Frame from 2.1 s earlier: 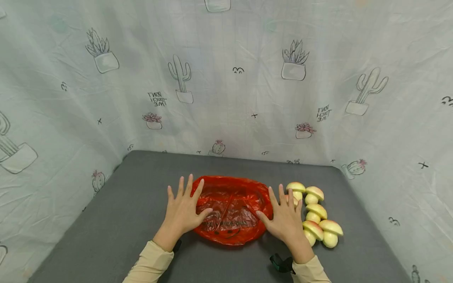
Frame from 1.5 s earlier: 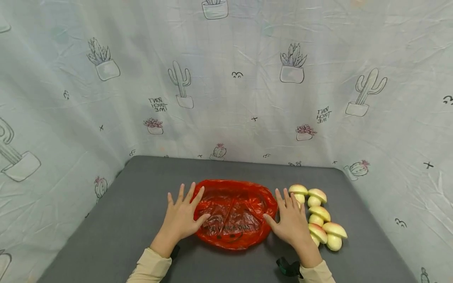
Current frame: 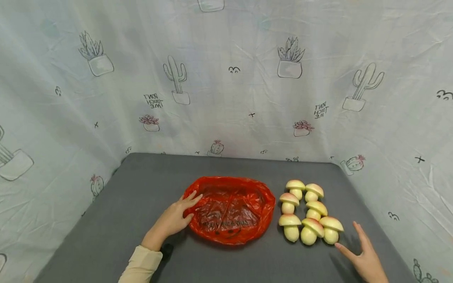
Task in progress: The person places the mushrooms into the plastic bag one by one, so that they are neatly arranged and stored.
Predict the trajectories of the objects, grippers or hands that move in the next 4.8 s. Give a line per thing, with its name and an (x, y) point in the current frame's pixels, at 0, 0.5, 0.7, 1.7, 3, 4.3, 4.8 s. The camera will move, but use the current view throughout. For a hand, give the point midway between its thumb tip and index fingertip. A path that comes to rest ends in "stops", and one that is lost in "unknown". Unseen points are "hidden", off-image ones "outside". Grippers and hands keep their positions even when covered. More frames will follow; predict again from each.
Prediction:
yellow toy mushroom with pink cap: (331, 230) (331, 230) (331, 230) (333, 229) (326, 206) (247, 196) (228, 189)
right hand: (347, 232) (338, 234) (337, 233) (335, 231) (326, 209) (245, 198) (226, 191)

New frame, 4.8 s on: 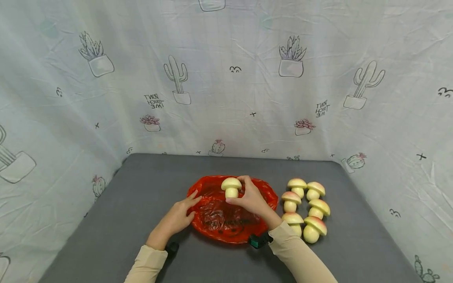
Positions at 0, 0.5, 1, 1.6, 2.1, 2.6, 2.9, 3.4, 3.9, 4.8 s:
yellow toy mushroom with pink cap: (231, 188) (216, 191) (211, 193) (210, 195) stops
right hand: (229, 190) (214, 194) (208, 196) (205, 200) (204, 200) (204, 200) (203, 200) (205, 198) (215, 194) (236, 190)

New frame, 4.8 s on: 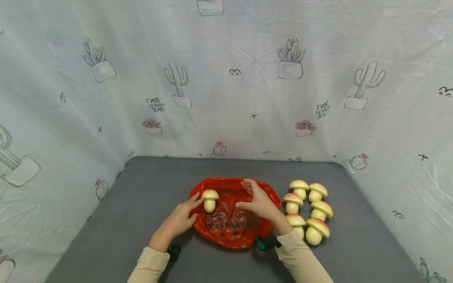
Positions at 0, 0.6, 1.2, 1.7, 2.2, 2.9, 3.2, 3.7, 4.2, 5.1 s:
yellow toy mushroom with pink cap: (316, 231) (316, 231) (316, 231) (316, 231) (316, 231) (315, 230) (316, 231) (320, 231) (316, 222) (271, 211)
right hand: (237, 193) (258, 193) (288, 199) (316, 217) (318, 227) (316, 230) (316, 231) (319, 230) (316, 222) (271, 211)

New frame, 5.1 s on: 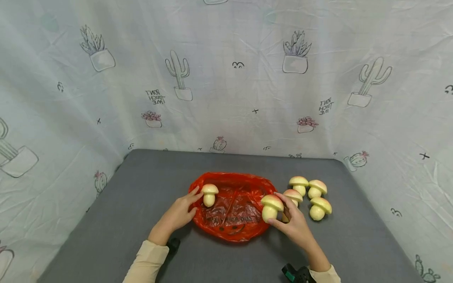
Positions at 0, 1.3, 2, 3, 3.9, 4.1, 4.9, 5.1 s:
yellow toy mushroom with pink cap: (271, 208) (232, 189) (226, 190) stops
right hand: (271, 207) (229, 188) (222, 189) (223, 190) (233, 188) (238, 188) (272, 197) (280, 201)

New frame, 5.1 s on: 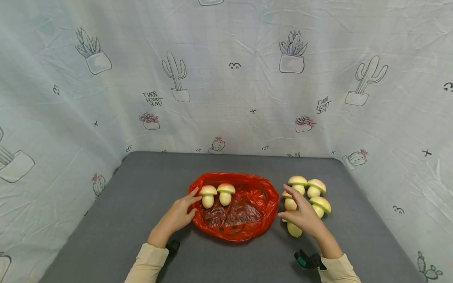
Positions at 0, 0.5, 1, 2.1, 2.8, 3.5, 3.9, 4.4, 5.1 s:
yellow toy mushroom with pink cap: (293, 224) (293, 224) (293, 224) (296, 221) (284, 212) (263, 193) (249, 192) (245, 192) (243, 193)
right hand: (279, 201) (290, 212) (290, 218) (293, 219) (283, 210) (261, 193) (247, 191) (242, 191) (240, 192)

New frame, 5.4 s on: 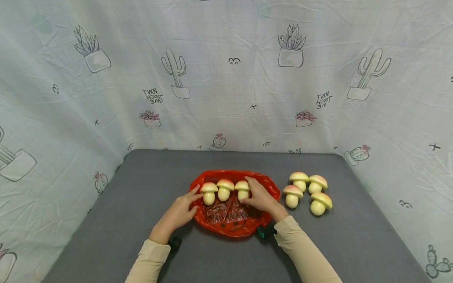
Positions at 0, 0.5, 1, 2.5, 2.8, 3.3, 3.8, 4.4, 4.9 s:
yellow toy mushroom with pink cap: (320, 204) (320, 204) (320, 204) (320, 204) (319, 203) (319, 204) (319, 203) (307, 202) (281, 192)
right hand: (240, 189) (243, 187) (254, 182) (321, 200) (320, 203) (320, 203) (320, 202) (307, 200) (281, 191)

